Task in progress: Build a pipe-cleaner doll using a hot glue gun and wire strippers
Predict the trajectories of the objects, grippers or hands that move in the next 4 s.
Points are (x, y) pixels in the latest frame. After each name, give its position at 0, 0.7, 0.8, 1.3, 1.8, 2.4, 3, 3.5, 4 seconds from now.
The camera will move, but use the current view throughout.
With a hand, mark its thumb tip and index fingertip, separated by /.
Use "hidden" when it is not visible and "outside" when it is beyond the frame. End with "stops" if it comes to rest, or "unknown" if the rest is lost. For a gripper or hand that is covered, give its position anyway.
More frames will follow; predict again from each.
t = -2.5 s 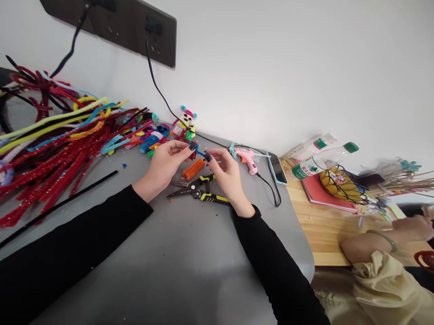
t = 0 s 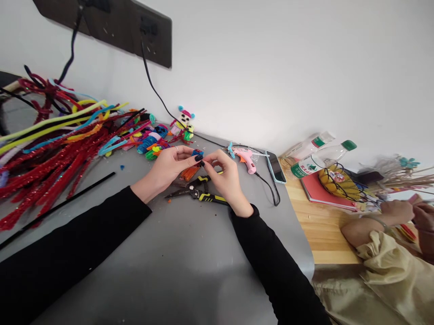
right hand: (203, 161)/(204, 165) (204, 158)/(205, 160) (205, 158)/(206, 161) (203, 161)/(202, 164) (204, 160)/(203, 163) (205, 159)/(204, 162) (204, 159)/(205, 163) (204, 161)/(210, 158) (205, 159)/(207, 155)

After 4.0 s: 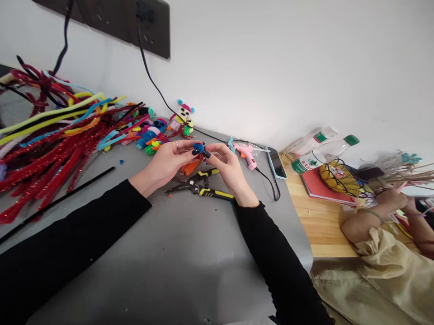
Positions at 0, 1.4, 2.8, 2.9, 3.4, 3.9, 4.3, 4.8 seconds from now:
pink hot glue gun: (245, 152) (245, 150) (230, 136) stops
left hand: (203, 152)/(201, 145) (197, 146)/(190, 139) (201, 151)/(197, 140) (202, 151)/(198, 140) (204, 155)/(199, 140) (205, 153)/(202, 144) stops
right hand: (205, 154)/(207, 150) (242, 154)/(249, 154) (232, 148)/(240, 141) (232, 148)/(240, 141) (231, 148)/(239, 142) (232, 148)/(239, 142) stops

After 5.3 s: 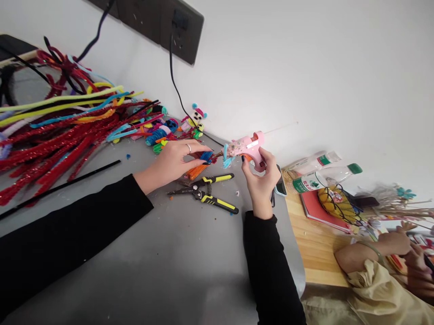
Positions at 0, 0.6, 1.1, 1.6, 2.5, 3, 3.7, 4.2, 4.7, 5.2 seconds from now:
pink hot glue gun: (247, 147) (245, 147) (245, 146) (245, 146) (248, 146) (248, 161) (253, 168) stops
left hand: (207, 159)/(211, 153) (207, 159)/(212, 155) (204, 158)/(212, 153) (206, 158)/(211, 154) (205, 158)/(211, 155) (204, 157)/(211, 153) (208, 161)/(215, 157) (210, 160)/(215, 156) (218, 164)/(216, 154) (215, 166)/(216, 150)
right hand: (247, 159)/(255, 151) (246, 159)/(254, 149) (246, 158)/(254, 147) (248, 158)/(255, 146) (249, 157)/(258, 147) (247, 168)/(252, 166) (219, 162)/(219, 160) (218, 164)/(219, 161) (220, 163)/(219, 161) (221, 161)/(220, 161)

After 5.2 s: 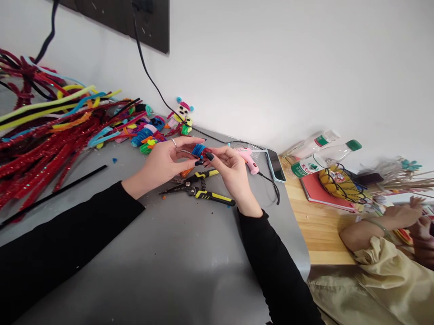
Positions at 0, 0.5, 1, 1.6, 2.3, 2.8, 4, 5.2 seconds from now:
blue and red pipe-cleaner doll piece: (201, 152) (199, 154) (196, 157) (195, 152) (197, 155) (198, 158) (202, 161) (199, 152)
left hand: (203, 160)/(204, 143) (200, 160)/(204, 148) (198, 159)/(200, 155) (198, 154)/(199, 148) (199, 157)/(201, 151) (202, 159)/(201, 154) (202, 166)/(206, 157) (199, 155)/(202, 147)
right hand: (207, 154)/(209, 154) (207, 155)/(206, 155) (205, 157)/(203, 156) (206, 158)/(204, 155) (205, 159)/(204, 161) (207, 160)/(204, 162) (212, 157)/(209, 161) (205, 155)/(207, 152)

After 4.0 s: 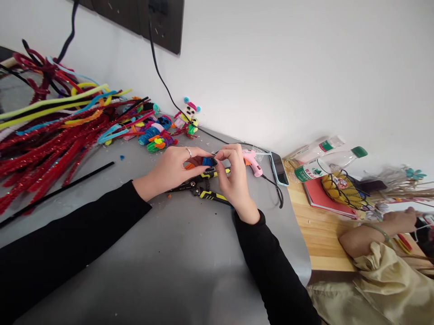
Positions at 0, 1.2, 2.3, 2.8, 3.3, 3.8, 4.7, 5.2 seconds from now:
blue and red pipe-cleaner doll piece: (209, 162) (206, 153) stops
left hand: (208, 166)/(212, 158) (206, 156)/(208, 148) (211, 153)/(207, 149) (211, 154)/(208, 152) (209, 156)/(209, 151) (208, 155)/(209, 148) stops
right hand: (219, 158)/(216, 162) (213, 156)/(213, 153) (206, 160)/(210, 151) (210, 158)/(211, 153) (212, 159)/(212, 154) (213, 159)/(211, 155) stops

